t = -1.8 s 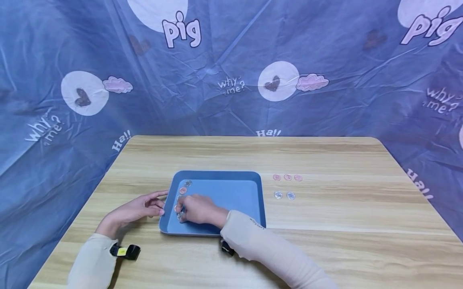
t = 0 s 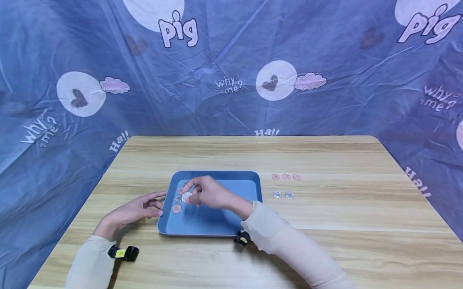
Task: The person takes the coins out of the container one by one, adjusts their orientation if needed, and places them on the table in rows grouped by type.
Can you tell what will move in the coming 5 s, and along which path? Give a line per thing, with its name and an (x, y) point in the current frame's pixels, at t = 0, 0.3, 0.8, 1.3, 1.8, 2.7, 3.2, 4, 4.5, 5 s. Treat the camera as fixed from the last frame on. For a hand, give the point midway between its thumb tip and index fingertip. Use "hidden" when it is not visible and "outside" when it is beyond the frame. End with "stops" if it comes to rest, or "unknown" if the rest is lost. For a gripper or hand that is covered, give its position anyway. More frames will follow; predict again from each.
silver coin: (186, 197) (197, 189) (226, 174) (256, 166) (283, 173) (300, 190) (302, 192) stops
right hand: (186, 199) (197, 190) (228, 175) (259, 168) (288, 174) (304, 192) (305, 195) (305, 197) (306, 186) (294, 168)

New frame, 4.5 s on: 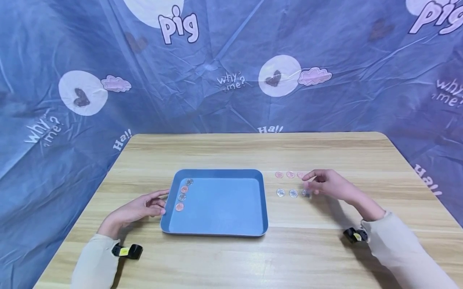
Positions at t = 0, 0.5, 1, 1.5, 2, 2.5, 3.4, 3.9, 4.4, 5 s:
right hand: (310, 185) (298, 167) (267, 151) (228, 150) (204, 157) (188, 174) (179, 204) (180, 208) (182, 210) (183, 211)

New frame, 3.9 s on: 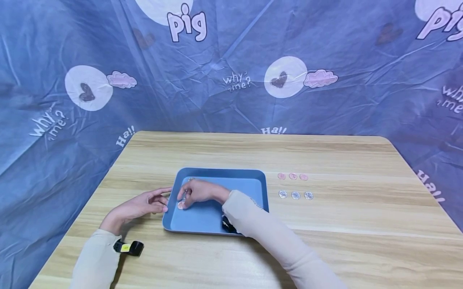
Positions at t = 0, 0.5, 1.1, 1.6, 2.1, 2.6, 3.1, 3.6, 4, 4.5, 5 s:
copper coin: (181, 205) (181, 205) (182, 205) (185, 203) (184, 196) (182, 184) (191, 174) (208, 172) (226, 166) (247, 161) (280, 156)
right hand: (183, 206) (184, 208) (186, 209) (188, 205) (187, 199) (183, 184) (193, 175) (212, 172) (230, 166) (252, 162) (284, 156)

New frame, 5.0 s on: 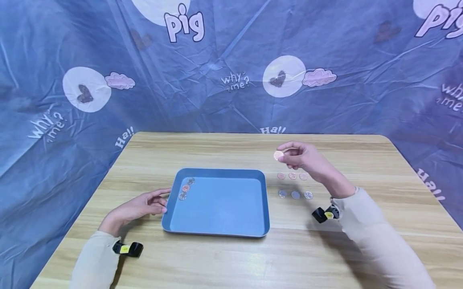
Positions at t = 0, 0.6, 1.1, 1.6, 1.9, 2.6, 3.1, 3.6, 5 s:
copper coin: (279, 156) (305, 165) (312, 171) (313, 175) stops
right hand: (283, 156) (311, 165) (317, 172) (318, 177) (318, 177) (325, 169) (333, 151) (313, 134) (206, 147)

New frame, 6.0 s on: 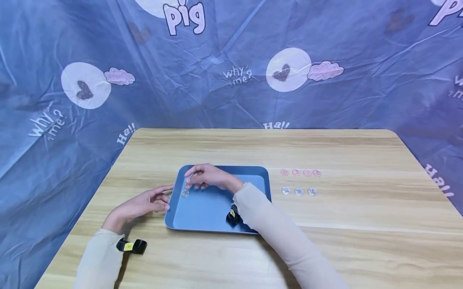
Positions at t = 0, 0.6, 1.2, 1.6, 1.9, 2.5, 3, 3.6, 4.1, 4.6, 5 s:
silver coin: (185, 193) (185, 193) (185, 193) (185, 193) (187, 193) (191, 192) (191, 184) (197, 175) (226, 166) (261, 163) (285, 162)
right hand: (188, 180) (187, 192) (187, 194) (189, 195) (190, 195) (194, 194) (195, 187) (200, 175) (230, 166) (267, 163) (291, 163)

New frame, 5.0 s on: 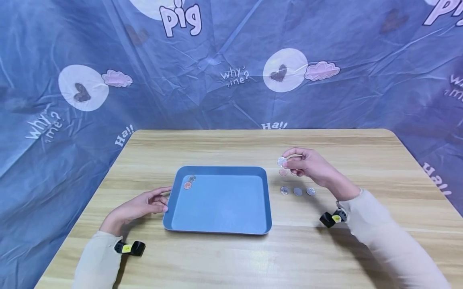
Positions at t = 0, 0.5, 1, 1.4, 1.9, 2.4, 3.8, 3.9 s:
silver coin: (282, 162) (301, 168) (318, 179) (321, 186) (321, 189) (323, 191) stops
right hand: (288, 163) (309, 169) (325, 182) (329, 189) (328, 193) (330, 194) (310, 154) (304, 152)

